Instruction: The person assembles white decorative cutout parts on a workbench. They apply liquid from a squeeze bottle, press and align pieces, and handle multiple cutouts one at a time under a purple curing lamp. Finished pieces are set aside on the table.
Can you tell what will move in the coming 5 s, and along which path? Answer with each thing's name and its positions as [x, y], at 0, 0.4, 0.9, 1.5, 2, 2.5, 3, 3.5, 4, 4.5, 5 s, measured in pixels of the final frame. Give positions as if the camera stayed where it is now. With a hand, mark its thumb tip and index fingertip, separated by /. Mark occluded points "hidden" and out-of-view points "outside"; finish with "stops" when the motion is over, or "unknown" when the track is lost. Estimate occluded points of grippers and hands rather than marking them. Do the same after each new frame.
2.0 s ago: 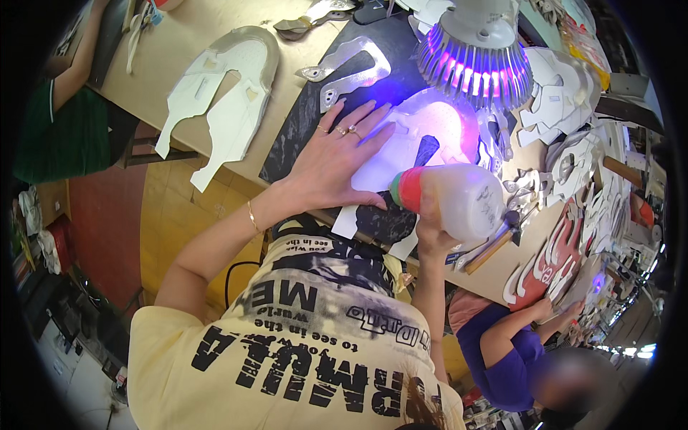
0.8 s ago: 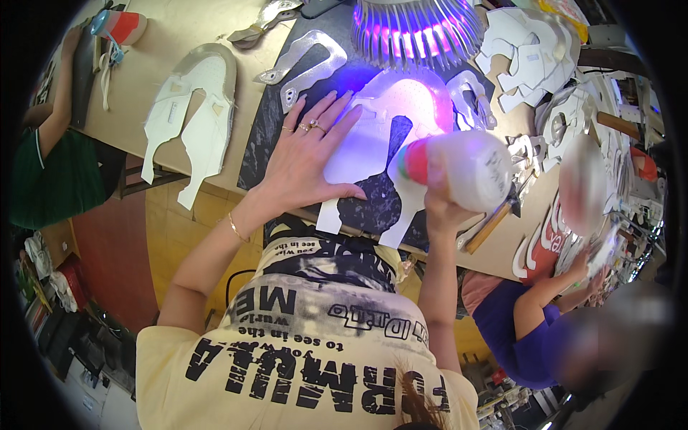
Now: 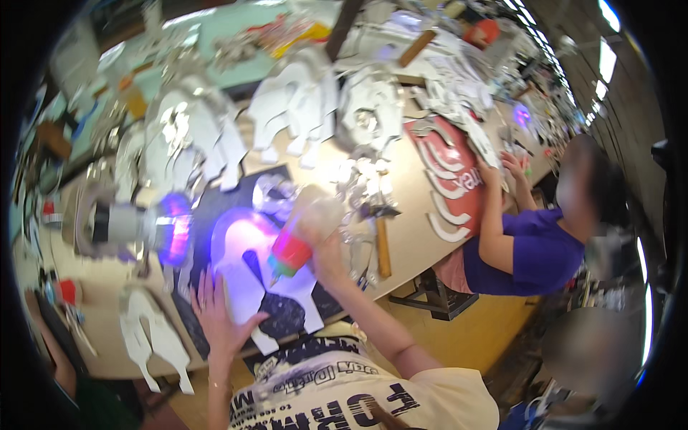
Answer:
translucent squeeze bottle with red band and green cap: [303, 231] [310, 235] [304, 243] [326, 236] [295, 254] [312, 234] [289, 239] [287, 226] [262, 226] [261, 215] [286, 216]
right hand: [301, 225]/[301, 210] [298, 245]/[302, 211] [287, 241]/[292, 221] [320, 232]/[325, 216] [278, 280]/[287, 235] [309, 232]/[316, 210] [277, 243]/[289, 217] [274, 241]/[278, 213] [260, 224]/[273, 197] [249, 223]/[263, 202] [285, 217]/[295, 192]

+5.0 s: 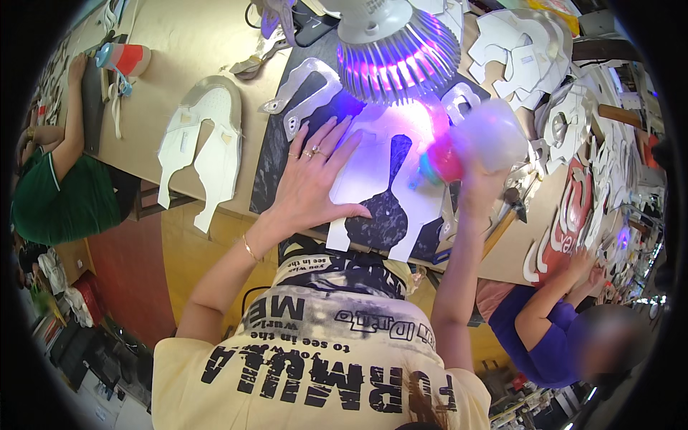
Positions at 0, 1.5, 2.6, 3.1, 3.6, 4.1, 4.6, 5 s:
translucent squeeze bottle with red band and green cap: [475, 144] [528, 251] stops
silver U-shaped eyelet trim piece: [475, 226] [475, 226] [475, 226] [475, 226] [475, 226] [491, 268] [412, 240] [388, 205]
left hand: [366, 213]/[356, 132] [349, 158]/[343, 115] [320, 153]/[315, 119] [310, 147]/[308, 126] [317, 157]/[313, 134] [276, 145]/[267, 104] [383, 198]/[382, 152] [381, 200]/[389, 189]
right hand: [464, 140]/[482, 126] [516, 183]/[521, 179] [497, 202]/[498, 189] [514, 228]/[517, 218] [484, 228]/[493, 222] [498, 246]/[501, 240] [420, 257]/[412, 238] [416, 207]/[411, 198]

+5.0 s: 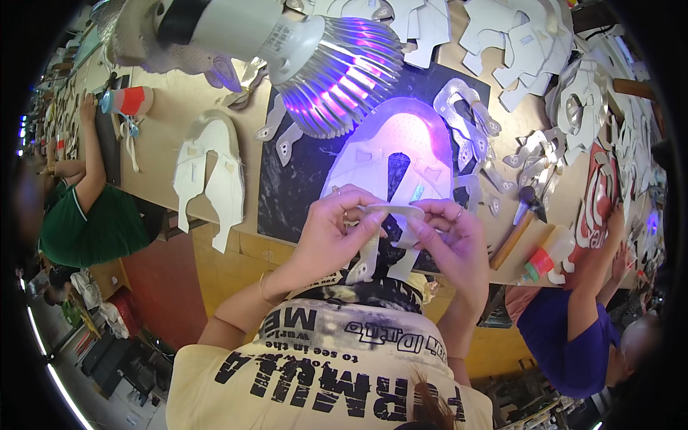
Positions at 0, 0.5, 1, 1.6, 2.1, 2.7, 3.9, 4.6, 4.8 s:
white U-shaped shoe upper cutout: [384, 174] [384, 174] [384, 174] [384, 174] [384, 174] [388, 197] [364, 184] stops
silver U-shaped eyelet trim piece: [387, 220] [393, 184] [394, 185] [394, 184] [391, 177] [397, 192] [384, 186] stops
left hand: [379, 216]/[388, 203] [383, 165]/[377, 153] [383, 175]/[377, 156] [386, 169]/[378, 152] [377, 159]/[368, 147] [379, 177]/[369, 156] [371, 201]/[375, 186] stops
right hand: [415, 221]/[411, 210] [415, 162]/[420, 159] [414, 161]/[420, 160] [415, 168]/[418, 159] [417, 170]/[411, 148] [436, 210]/[441, 193] [411, 197]/[404, 166] [412, 204]/[388, 173] [411, 204]/[385, 174]

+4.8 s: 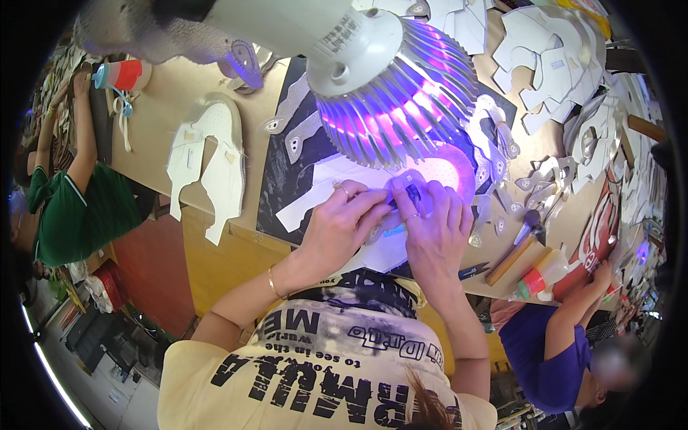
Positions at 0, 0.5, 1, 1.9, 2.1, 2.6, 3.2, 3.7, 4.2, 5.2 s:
white U-shaped shoe upper cutout: [378, 191] [378, 191] [378, 191] [378, 191] [378, 191] [378, 191] [378, 191] [395, 202] [422, 188] [429, 193]
silver U-shaped eyelet trim piece: [396, 200] [394, 204] [393, 200] [397, 195] [399, 192] [401, 187] [369, 203] [393, 212] [430, 192] hidden
left hand: [379, 211]/[382, 195] [353, 234]/[365, 213] [352, 238]/[363, 215] [359, 236]/[361, 206] [357, 235]/[361, 206] [355, 230]/[365, 202] [345, 201]/[347, 186] [447, 177]/[452, 160] [352, 140]/[355, 123] [377, 232]/[391, 211]
right hand: [419, 214]/[397, 182] [421, 215]/[396, 187] [417, 223]/[391, 196] [409, 229]/[386, 204] [397, 231]/[380, 203] [392, 230]/[383, 198] [397, 214]/[394, 182] [421, 237]/[452, 217] [510, 178]/[537, 152] [405, 199]/[408, 183]

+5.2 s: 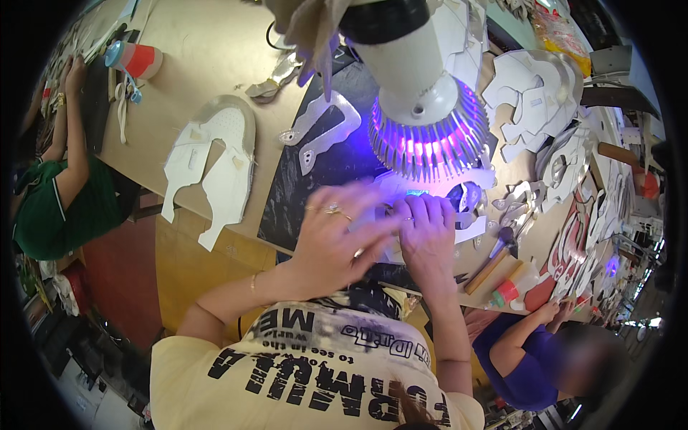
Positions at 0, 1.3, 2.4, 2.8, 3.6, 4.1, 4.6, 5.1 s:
white U-shaped shoe upper cutout: [419, 210] [417, 201] [432, 191] stops
silver U-shaped eyelet trim piece: hidden [391, 218] [397, 201] [397, 199] [408, 198] stops
left hand: [383, 240]/[397, 221] [368, 198]/[369, 167] [366, 209]/[389, 194] [364, 208]/[390, 190] [361, 207]/[392, 188] [366, 208]/[395, 188] [363, 209]/[391, 189] [361, 211]/[390, 189]
right hand: [399, 214]/[402, 201] [401, 219]/[398, 204] [405, 195]/[414, 197] [406, 196]/[414, 198] [418, 193]/[424, 197] [418, 196]/[427, 195] [411, 197]/[420, 197] [411, 193]/[421, 198]

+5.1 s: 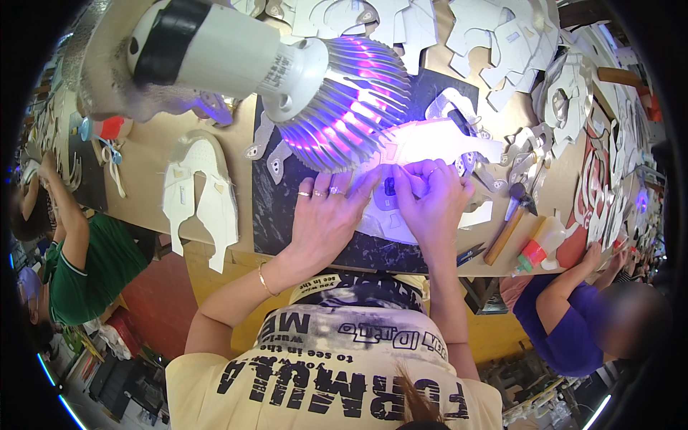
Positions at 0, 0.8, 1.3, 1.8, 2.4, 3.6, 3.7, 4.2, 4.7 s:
silver U-shaped eyelet trim piece: [389, 177] [394, 186] [399, 185] [399, 190] [399, 189] [401, 189] stops
left hand: [351, 202]/[374, 173] [354, 204]/[371, 185] [379, 206]/[391, 179] [376, 211]/[387, 185] [376, 209]/[388, 184] [376, 210]/[387, 182] [377, 209]/[391, 181] [373, 208]/[387, 181] [368, 208]/[390, 181]
right hand: [396, 171]/[409, 174] [406, 187]/[414, 185] [405, 182]/[412, 179] [397, 198]/[403, 187] [407, 191]/[412, 183] [404, 181]/[408, 182] [401, 181]/[407, 183] [416, 186]/[427, 176] [420, 183]/[436, 165]

